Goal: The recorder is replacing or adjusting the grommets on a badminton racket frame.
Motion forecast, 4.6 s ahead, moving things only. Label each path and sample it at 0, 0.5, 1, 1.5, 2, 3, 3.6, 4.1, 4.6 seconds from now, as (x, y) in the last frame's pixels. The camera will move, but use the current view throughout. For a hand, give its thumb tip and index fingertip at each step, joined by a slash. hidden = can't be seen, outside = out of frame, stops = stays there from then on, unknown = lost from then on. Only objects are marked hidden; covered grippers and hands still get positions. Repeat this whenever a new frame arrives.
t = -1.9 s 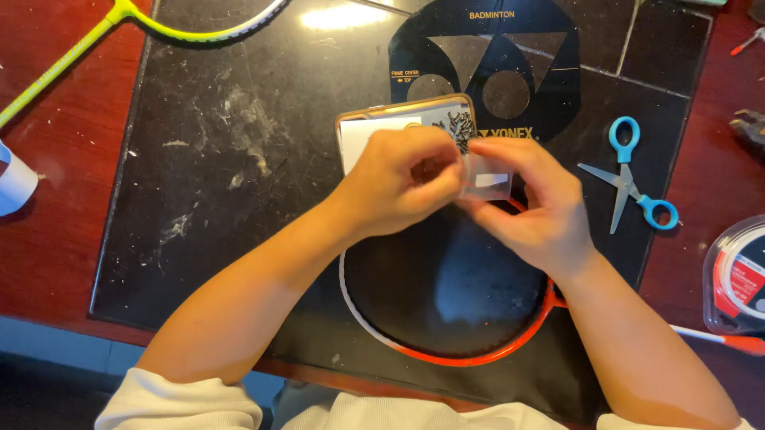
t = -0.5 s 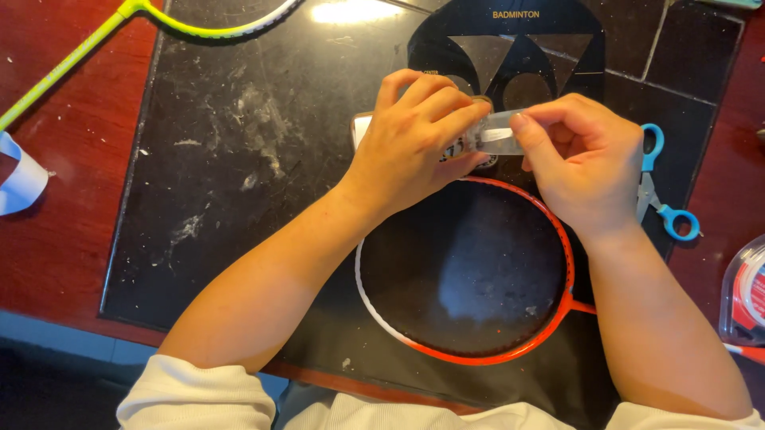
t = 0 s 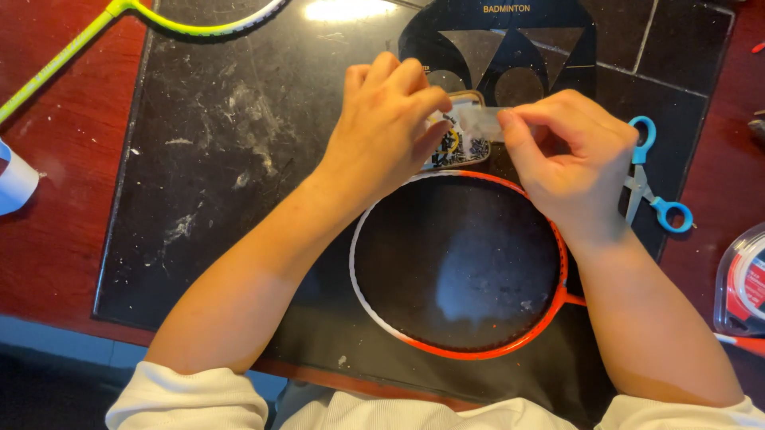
red and white badminton racket: (562, 296) (562, 296) (562, 296) (573, 311) (574, 319) (578, 323) (579, 324) (592, 331) (598, 336)
small clear zip bag: (482, 123) (502, 118) stops
left hand: (444, 129)/(444, 111) (449, 135)/(445, 126) (450, 117)/(446, 112) (469, 151)/(467, 142) (468, 192)/(473, 180) (449, 145)/(441, 140) (473, 158)/(477, 152) (478, 211)/(484, 200) (489, 238)/(504, 230)
right hand: (510, 112)/(516, 124) (527, 95)/(525, 104) (522, 99)/(537, 80) (503, 209)/(512, 192) (503, 218)/(510, 205) (495, 219)/(506, 212) (494, 220)/(505, 212) (508, 228)/(527, 219) (532, 253)/(551, 241)

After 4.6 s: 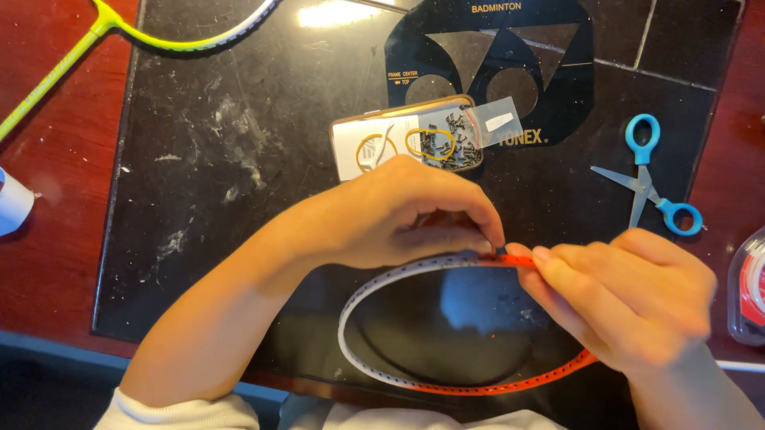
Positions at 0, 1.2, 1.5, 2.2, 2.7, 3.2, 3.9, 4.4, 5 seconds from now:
red and white badminton racket: (591, 355) (577, 331) (586, 328) (588, 327) (590, 331) (589, 335) (587, 337) (592, 345) (583, 372)
left hand: (477, 252)/(492, 244) (456, 282)/(475, 260) (453, 276)/(482, 245) (485, 254)/(465, 239) (477, 239)/(465, 234) (465, 191)/(455, 191) (438, 154)/(433, 154) (468, 173)/(471, 154) (476, 279)/(491, 266)
right hand: (526, 264)/(543, 252) (521, 260)/(540, 244) (528, 255)/(544, 238) (525, 248)/(543, 231) (510, 245)/(524, 231) (502, 240)/(517, 234) (499, 240)/(512, 232) (506, 248)/(520, 241) (554, 328)/(567, 305)

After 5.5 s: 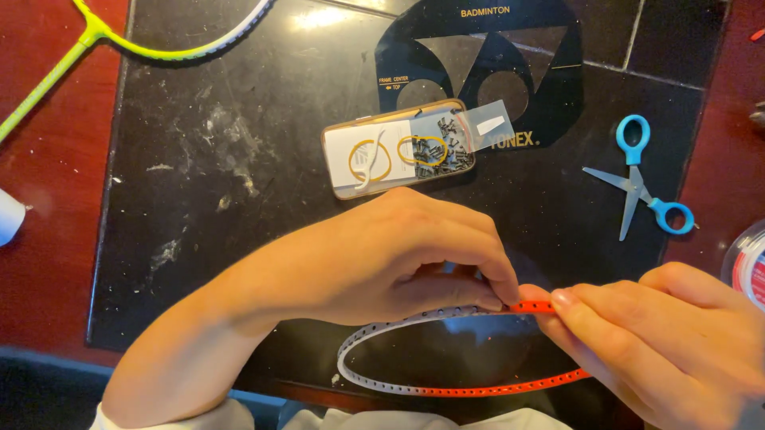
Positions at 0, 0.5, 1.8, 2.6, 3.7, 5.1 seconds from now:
red and white badminton racket: (586, 370) (588, 374) (620, 377) (617, 377) (575, 390) (570, 364)
small black grommet: hidden (505, 307) hidden (619, 300) (534, 332) (498, 273)
left hand: (491, 312)/(500, 300) (487, 317)/(492, 305) (484, 283)/(489, 258) (510, 360)/(480, 342) (505, 354)/(478, 329) (470, 289)/(443, 284)
right hand: (554, 322)/(567, 298) (547, 324)/(566, 302) (500, 259)/(494, 240) (633, 322)/(658, 282) (570, 338)/(542, 320) (518, 303)/(512, 262)

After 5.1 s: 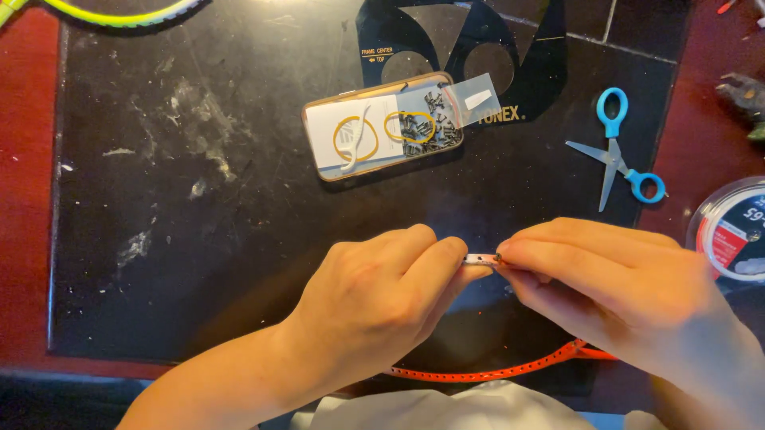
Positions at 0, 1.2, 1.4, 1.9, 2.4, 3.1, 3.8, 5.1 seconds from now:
red and white badminton racket: (577, 349) (570, 344) (569, 340) (576, 337) (583, 337) (581, 341) (573, 332) (575, 346)
left hand: (476, 277)/(447, 274) (471, 273)/(437, 275) (470, 277)/(444, 274) (468, 273)/(436, 274) (469, 264)/(442, 262) (469, 263)/(440, 267) (457, 231)/(441, 215) (473, 267)/(452, 262)
right hand: (518, 286)/(514, 246) (501, 267)/(503, 239) (502, 275)/(508, 240) (502, 272)/(503, 239) (500, 240)/(483, 238) (496, 245)/(488, 245) (475, 232)/(472, 205) (509, 238)/(490, 244)

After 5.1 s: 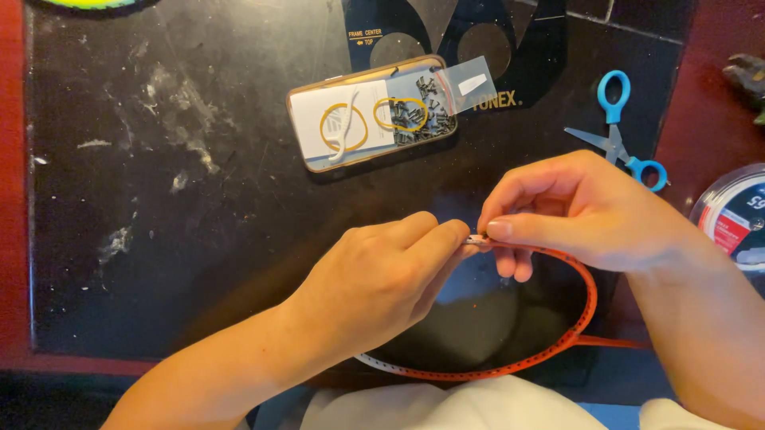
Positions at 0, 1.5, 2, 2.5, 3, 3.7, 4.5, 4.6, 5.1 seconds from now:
red and white badminton racket: (574, 338) (606, 338) (609, 339) (618, 345) (737, 383) outside (680, 421) (679, 421) (667, 408)
green-handled pliers: (748, 79) hidden hidden hidden (565, 388) (633, 425) (651, 429) outside outside
left hand: (469, 259)/(447, 254) (472, 245)/(475, 211) (475, 245)/(484, 220) (481, 256)/(491, 223) (532, 397)/(530, 375) outside outside outside outside

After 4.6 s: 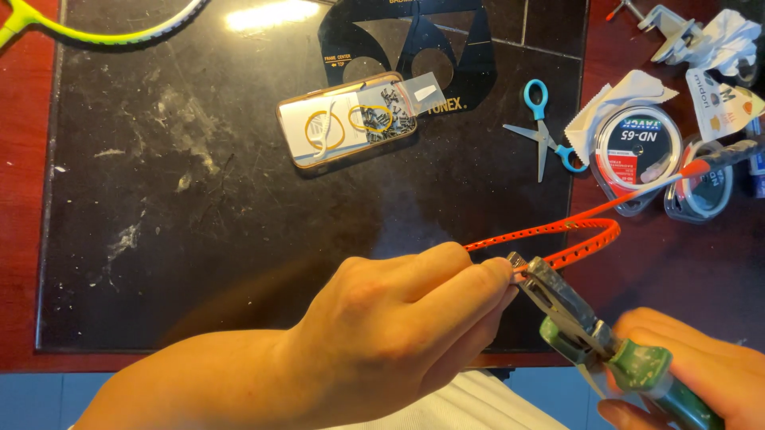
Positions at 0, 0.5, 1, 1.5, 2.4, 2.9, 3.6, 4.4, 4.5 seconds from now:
red and white badminton racket: (571, 222) (564, 216) (566, 219) (567, 221) (563, 214) (559, 212) (560, 213) (557, 197) (558, 197)
green-handled pliers: (595, 339) (594, 338) (602, 343) (593, 341) (630, 335) (617, 330) (585, 347) (615, 360) (609, 358)
left hand: (501, 308)/(509, 275) (497, 301)/(502, 269) (493, 303)/(507, 266) (497, 299)/(506, 262) (510, 302)/(497, 289) (509, 297)/(493, 286) (519, 286)/(488, 288) (504, 314)/(509, 292) (507, 304)/(505, 288)
right hand: (607, 406)/(613, 376) (610, 397)/(580, 342) (611, 408)/(584, 356) (599, 404)/(574, 351) (692, 392)/(645, 364) (638, 380)/(613, 346) (588, 400)/(557, 347) (642, 410)/(596, 378) (634, 411)/(590, 382)

